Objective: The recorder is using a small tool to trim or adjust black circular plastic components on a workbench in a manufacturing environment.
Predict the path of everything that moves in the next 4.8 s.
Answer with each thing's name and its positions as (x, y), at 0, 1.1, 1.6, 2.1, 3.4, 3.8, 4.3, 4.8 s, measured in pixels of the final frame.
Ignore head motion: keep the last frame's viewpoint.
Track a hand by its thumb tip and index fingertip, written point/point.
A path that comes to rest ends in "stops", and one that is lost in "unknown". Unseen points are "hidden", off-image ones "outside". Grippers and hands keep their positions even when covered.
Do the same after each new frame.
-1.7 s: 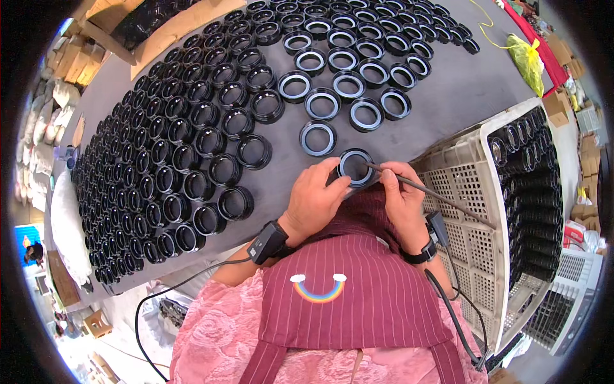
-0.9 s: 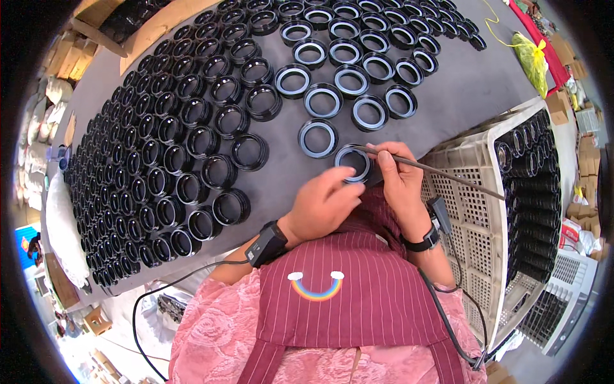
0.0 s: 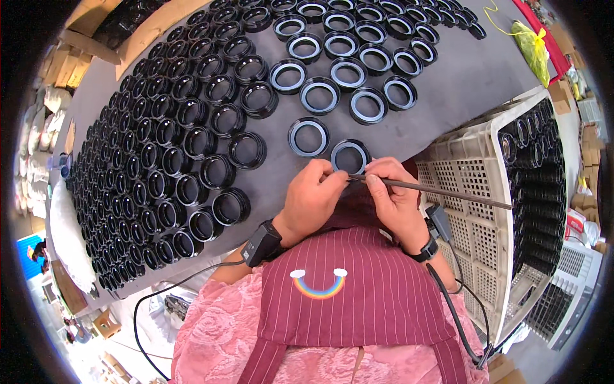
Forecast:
long thin metal file: (430, 189) (411, 192) (442, 158) (462, 133) (472, 190) (443, 190) (444, 183) (423, 195)
black plastic ring: (350, 158) (345, 157) (356, 162) (417, 134) (453, 88) stops
black plastic ring: (400, 93) (400, 93) (400, 93) (400, 93) (399, 131) (361, 170) stops
left hand: (343, 187)/(343, 176) (346, 185)/(344, 174) (349, 184)/(346, 177) (351, 189)/(354, 167) (387, 150)/(385, 147) (342, 193)/(350, 178) stops
right hand: (367, 179)/(370, 177) (354, 165)/(355, 160) (398, 178)/(395, 168) (432, 143)/(428, 143) (453, 179)/(430, 170) (399, 176)/(391, 172) (376, 183)/(379, 184) (370, 169)/(372, 168)

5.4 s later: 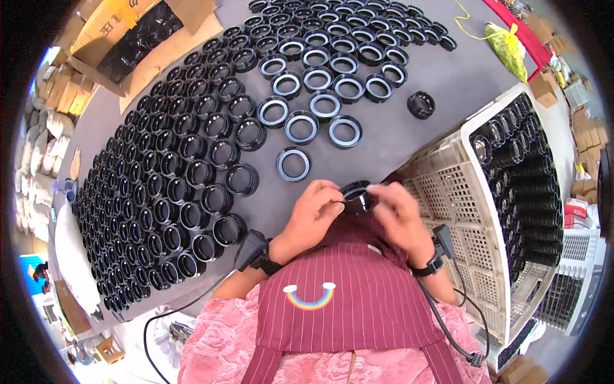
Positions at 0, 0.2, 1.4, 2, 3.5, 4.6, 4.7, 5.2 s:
long thin metal file: (369, 195) (363, 188) (415, 143) (433, 186) (417, 162) (387, 173) (387, 179) (412, 141)
black plastic ring: (357, 197) (362, 195) (410, 112) (415, 105) stops
black plastic ring: (344, 131) (344, 131) (349, 152) (349, 174) (350, 175) (384, 141) (384, 141) (413, 122)
left hand: (340, 207)/(341, 201) (345, 203)/(347, 196) (345, 177)/(350, 166) (340, 198)/(344, 188) (341, 196)/(343, 187) (355, 154)/(347, 134) (346, 181)/(344, 161) (306, 188)/(279, 161)
right hand: (375, 209)/(371, 187) (372, 199)/(375, 176) (423, 174)/(422, 173) (385, 180)/(384, 182) (365, 163)/(369, 162) (404, 205)/(402, 188) (405, 206)/(401, 190) (418, 169)/(417, 159)

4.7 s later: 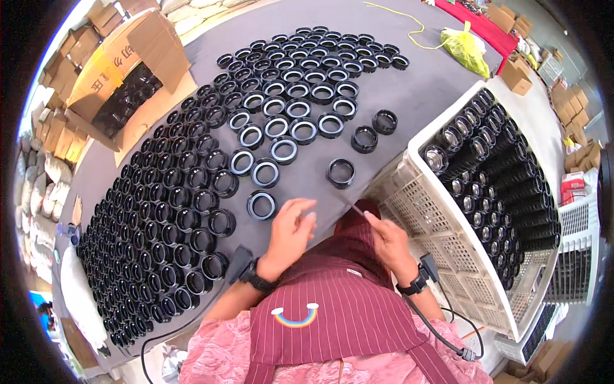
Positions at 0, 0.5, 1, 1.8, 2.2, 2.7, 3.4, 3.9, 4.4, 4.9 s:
long thin metal file: (353, 206) (373, 167) (369, 205) (371, 226) (349, 203) (305, 201) (304, 171) (311, 170) (323, 182) (336, 166)
black plastic ring: (341, 173) (368, 149) stops
black plastic ring: (261, 204) (261, 204) (303, 219) (300, 218) (290, 216) (308, 191) (314, 185) (314, 183) (317, 182) (340, 164)
left hand: (310, 215)/(306, 197) (278, 225)/(250, 204) (300, 240)/(294, 226) (301, 237)/(299, 232) (297, 236)/(294, 232) (301, 191)/(298, 192) (286, 270)/(285, 267) (253, 261)/(250, 256) (259, 261)/(257, 254) (275, 270)/(275, 261)
right hand: (375, 228)/(367, 214) (383, 191)/(381, 182) (330, 212)/(326, 218) (319, 214)/(322, 213) (311, 219)/(308, 216) (328, 202)/(320, 190) (324, 194)/(325, 182) (324, 195)/(328, 182) (327, 193)/(329, 182) (341, 176)/(345, 167)

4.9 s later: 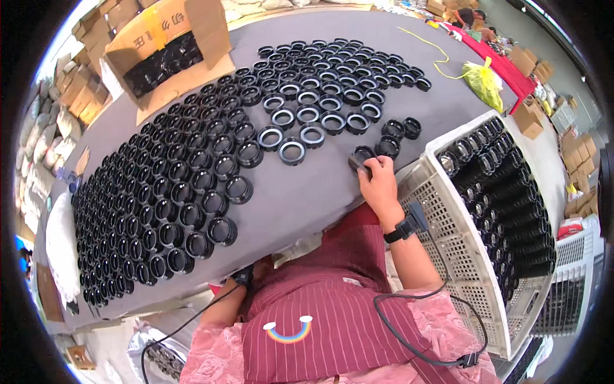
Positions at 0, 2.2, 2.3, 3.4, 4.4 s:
long thin metal file: (357, 161) (375, 183) (373, 181) hidden (374, 167)
black plastic ring: (362, 158) (422, 144) stops
black plastic ring: (292, 152) (302, 182) (302, 181) (304, 183) (388, 127)
left hand: (273, 261)/(275, 252) (300, 215)/(302, 204) (300, 215)/(302, 204) (301, 207)/(301, 200) (316, 155)/(311, 138)
right hand: (360, 171)/(365, 164) (322, 198)/(322, 199) (321, 197)/(321, 198) (338, 185)/(334, 178) (375, 174)/(376, 172)

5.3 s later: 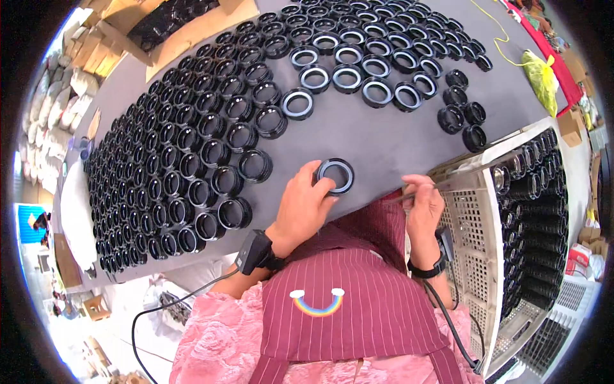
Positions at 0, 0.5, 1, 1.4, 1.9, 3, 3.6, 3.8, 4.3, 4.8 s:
long thin metal file: (413, 195) (404, 195) (405, 166) (409, 161) (405, 140) (367, 186) (412, 173) (424, 190) (429, 172) (453, 187)
black plastic ring: (335, 176) (334, 179) (335, 178) (334, 178) (335, 179) (367, 177) (458, 148) stops
black plastic ring: (377, 93) (377, 93) (377, 93) (377, 93) (377, 93) (377, 93) (377, 93) (377, 93) (373, 97) (347, 177)
left hand: (333, 200)/(331, 184) (328, 203)/(329, 190) (331, 203)/(331, 188) (331, 202)/(328, 191) (334, 204)/(330, 191) (354, 190)/(354, 164) (370, 141)/(368, 115) (374, 123)/(374, 99) (376, 120)/(378, 105) (341, 200)/(345, 191)
right hand: (419, 183)/(404, 183) (355, 175)/(354, 170) (355, 181)/(353, 189) (355, 181)/(358, 188) (358, 166)/(364, 168) (377, 186)/(379, 182) (412, 205)/(417, 198) (426, 211)/(428, 206) (423, 203)/(420, 202) (416, 179)/(400, 186)

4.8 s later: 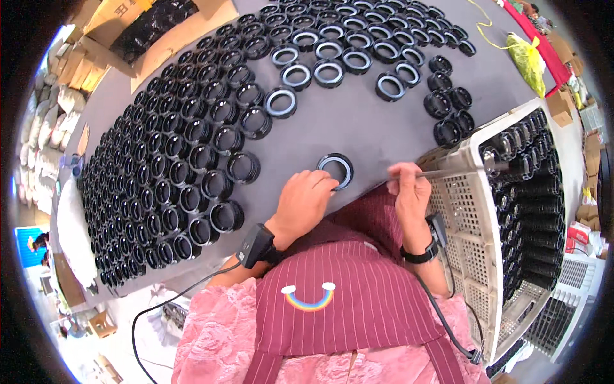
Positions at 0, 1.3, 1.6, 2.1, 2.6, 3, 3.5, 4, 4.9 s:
long thin metal file: (443, 173) (403, 182) (403, 147) (391, 189) (440, 202) (443, 244) (436, 335) (467, 370) (452, 353)
black plastic ring: (335, 171) (326, 177) (326, 177) (324, 177) (333, 173) (419, 130) (410, 114) stops
white plastic crate of black parts: (491, 223) (491, 223) (491, 223) (491, 223) (491, 223) (491, 223) (507, 226) (501, 219) (511, 220)
left hand: (331, 194)/(334, 185) (321, 199)/(324, 193) (320, 198)/(323, 192) (324, 199)/(313, 177) (338, 189)/(324, 153) (412, 143)/(421, 119) (471, 191)/(488, 166) (470, 182)/(476, 178) (473, 173)/(473, 174)
right hand: (405, 168)/(389, 176) (348, 167)/(348, 165) (349, 173)/(353, 174) (330, 179)/(330, 178) (383, 190)/(376, 191) (423, 243)/(419, 243) (439, 322)/(438, 316) (478, 359)/(476, 356) (480, 355)/(482, 347)

